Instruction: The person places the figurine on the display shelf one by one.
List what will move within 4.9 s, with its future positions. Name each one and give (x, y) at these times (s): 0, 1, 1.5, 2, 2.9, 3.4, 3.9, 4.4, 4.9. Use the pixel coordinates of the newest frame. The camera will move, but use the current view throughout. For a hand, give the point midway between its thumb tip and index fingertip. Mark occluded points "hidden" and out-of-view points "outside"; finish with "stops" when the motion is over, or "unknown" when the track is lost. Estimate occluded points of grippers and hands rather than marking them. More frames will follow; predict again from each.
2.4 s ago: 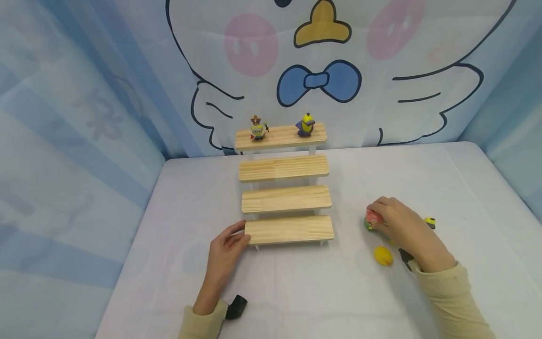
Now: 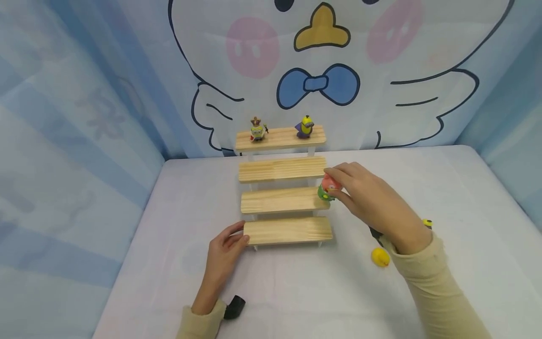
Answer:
pink-hooded green figurine: (328, 188) (303, 169) (291, 165) (281, 159) (268, 160) (266, 162) stops
right hand: (329, 184) (303, 166) (290, 161) (280, 156) (265, 157) (263, 161) stops

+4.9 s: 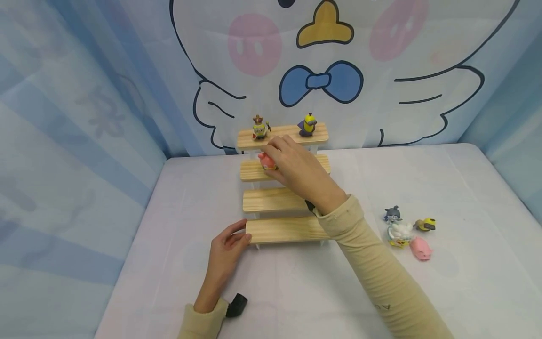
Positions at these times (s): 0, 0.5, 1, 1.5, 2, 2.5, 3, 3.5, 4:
right hand: (264, 163) (265, 160) (265, 158) (268, 156) (281, 156) (299, 159) (314, 170) (328, 179) (343, 186)

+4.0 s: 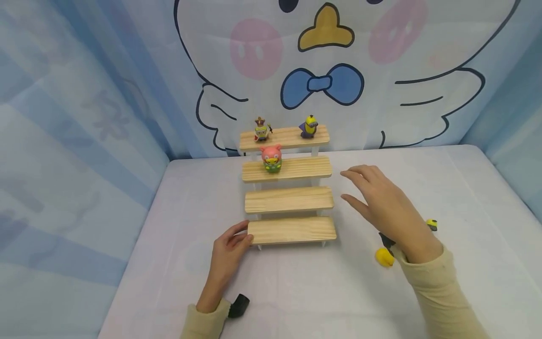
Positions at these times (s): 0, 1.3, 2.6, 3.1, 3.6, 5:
white-hooded yellow figurine: (400, 234) (400, 234) (400, 234) (398, 235) (397, 235) (377, 200)
right hand: (344, 187) (377, 204) (394, 236) (399, 238) (398, 237) (377, 203)

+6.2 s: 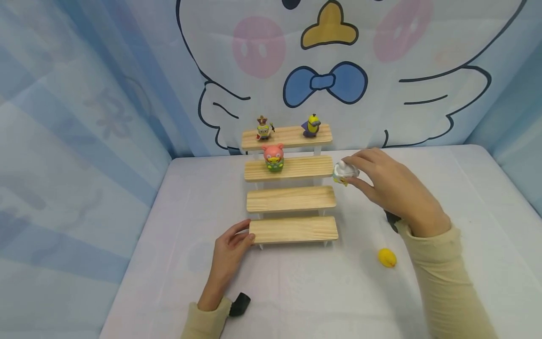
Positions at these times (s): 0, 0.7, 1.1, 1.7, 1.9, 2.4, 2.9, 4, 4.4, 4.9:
white-hooded yellow figurine: (345, 172) (332, 161) (325, 156) (318, 156) stops
right hand: (347, 175) (334, 163) (327, 157) (318, 155) (317, 154) (314, 154) (314, 154) (331, 162) (340, 174) (349, 190)

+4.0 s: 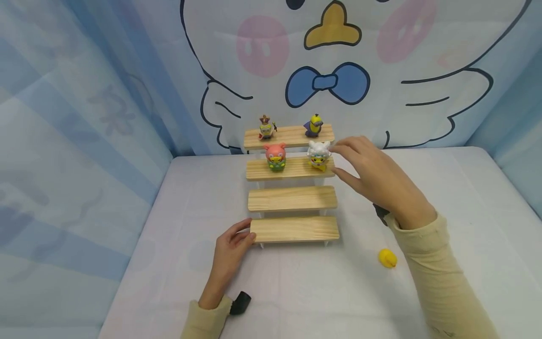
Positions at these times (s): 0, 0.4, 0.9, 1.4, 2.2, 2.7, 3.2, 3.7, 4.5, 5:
small yellow duck toy: (388, 258) (388, 258) (388, 258) (388, 258) (388, 258) (388, 258) (388, 258) (388, 261) (383, 251) (373, 238)
right hand: (333, 162) (342, 174) (350, 191) (354, 205) (363, 231) (369, 247) (376, 262) (383, 269) (382, 257) (372, 245)

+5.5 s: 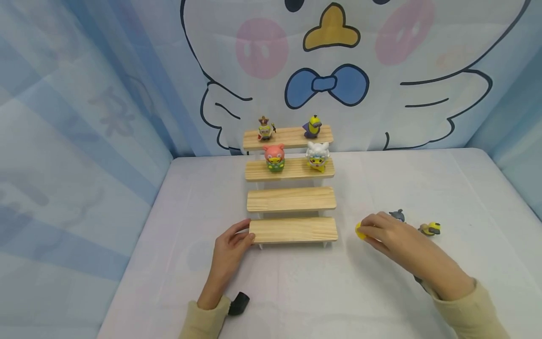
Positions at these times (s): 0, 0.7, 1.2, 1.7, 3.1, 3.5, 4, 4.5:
small yellow duck toy: (362, 231) (349, 224) (342, 218) (332, 212) (293, 201) (286, 199) (278, 201) (275, 199)
right hand: (359, 237) (346, 229) (345, 224) (334, 215) (296, 204) (287, 202) (279, 202) (276, 200)

